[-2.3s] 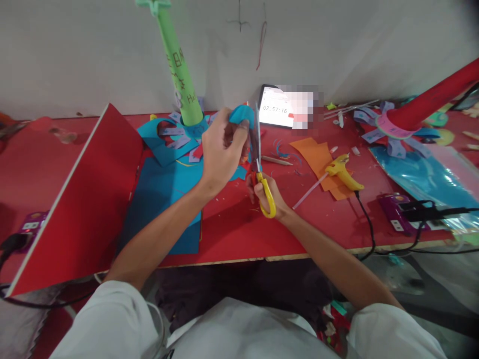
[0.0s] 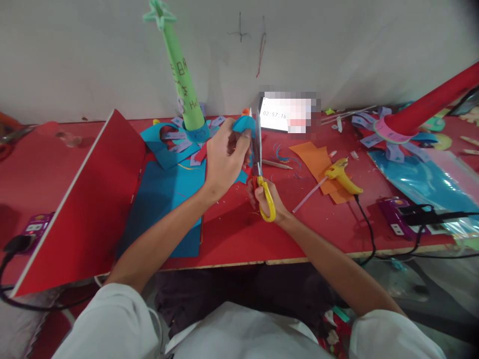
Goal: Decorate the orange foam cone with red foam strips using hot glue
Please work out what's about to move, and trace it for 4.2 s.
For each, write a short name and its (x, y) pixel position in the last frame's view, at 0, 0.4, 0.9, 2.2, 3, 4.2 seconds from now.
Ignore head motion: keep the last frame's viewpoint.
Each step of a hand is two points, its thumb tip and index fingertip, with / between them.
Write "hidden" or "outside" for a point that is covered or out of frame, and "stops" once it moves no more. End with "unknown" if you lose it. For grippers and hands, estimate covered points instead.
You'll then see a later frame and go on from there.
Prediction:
left hand: (255, 129)/(246, 143) (255, 128)/(247, 139) (248, 125)/(242, 140) (249, 125)/(238, 143) (255, 130)/(240, 149) (246, 123)/(237, 145)

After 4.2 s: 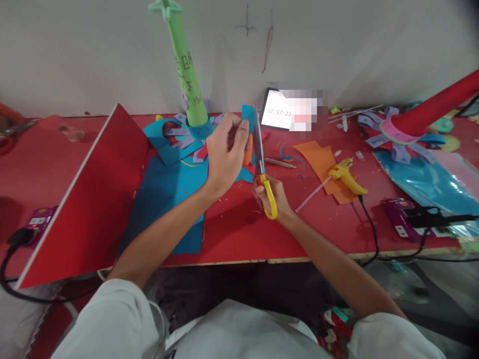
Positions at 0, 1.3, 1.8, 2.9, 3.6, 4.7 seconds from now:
small rounded blue foam piece: (249, 117) (259, 123) (260, 125) (243, 118) (257, 126) (242, 114)
left hand: (254, 118)/(243, 141) (262, 127)/(251, 141) (261, 131)/(250, 142) (253, 116)/(238, 131) (263, 125)/(244, 137) (256, 111)/(240, 128)

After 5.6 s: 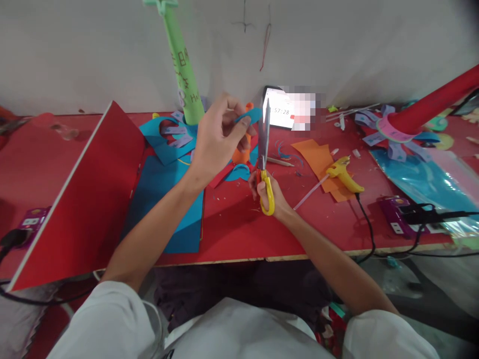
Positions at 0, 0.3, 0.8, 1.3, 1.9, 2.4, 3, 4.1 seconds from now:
left hand: (260, 115)/(243, 120) (256, 119)/(248, 124) (253, 115)/(244, 125) (256, 117)/(244, 127) (258, 122)/(250, 128) (258, 115)/(247, 121) (267, 127)/(249, 140) (264, 124)/(243, 142)

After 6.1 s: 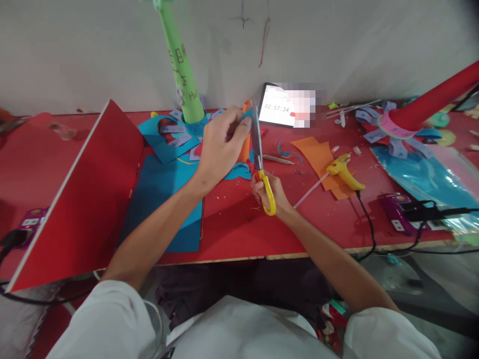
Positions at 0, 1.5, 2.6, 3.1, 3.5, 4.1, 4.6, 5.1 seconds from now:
small rounded blue foam piece: (248, 117) (232, 108) (237, 109) (244, 117) (241, 114) (235, 110) (235, 112) (245, 117)
left hand: (260, 115)/(237, 138) (245, 101)/(235, 119) (253, 105)/(241, 118) (255, 113)/(243, 120) (255, 111)/(243, 120) (249, 108)/(237, 122) (251, 111)/(239, 120) (256, 113)/(243, 125)

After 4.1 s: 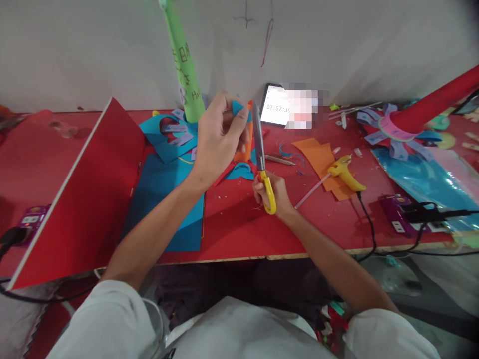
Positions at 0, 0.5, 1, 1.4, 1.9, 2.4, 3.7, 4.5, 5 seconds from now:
small rounded blue foam piece: (239, 110) (239, 111) (249, 117) (244, 119) (245, 121) (243, 121) (244, 112) (248, 117) (245, 117)
left hand: (254, 108)/(242, 121) (255, 111)/(243, 119) (261, 113)/(246, 124) (252, 116)/(247, 127) (258, 118)/(249, 131) (254, 117)/(249, 130) (254, 111)/(244, 115) (253, 114)/(245, 117) (251, 119)/(249, 118)

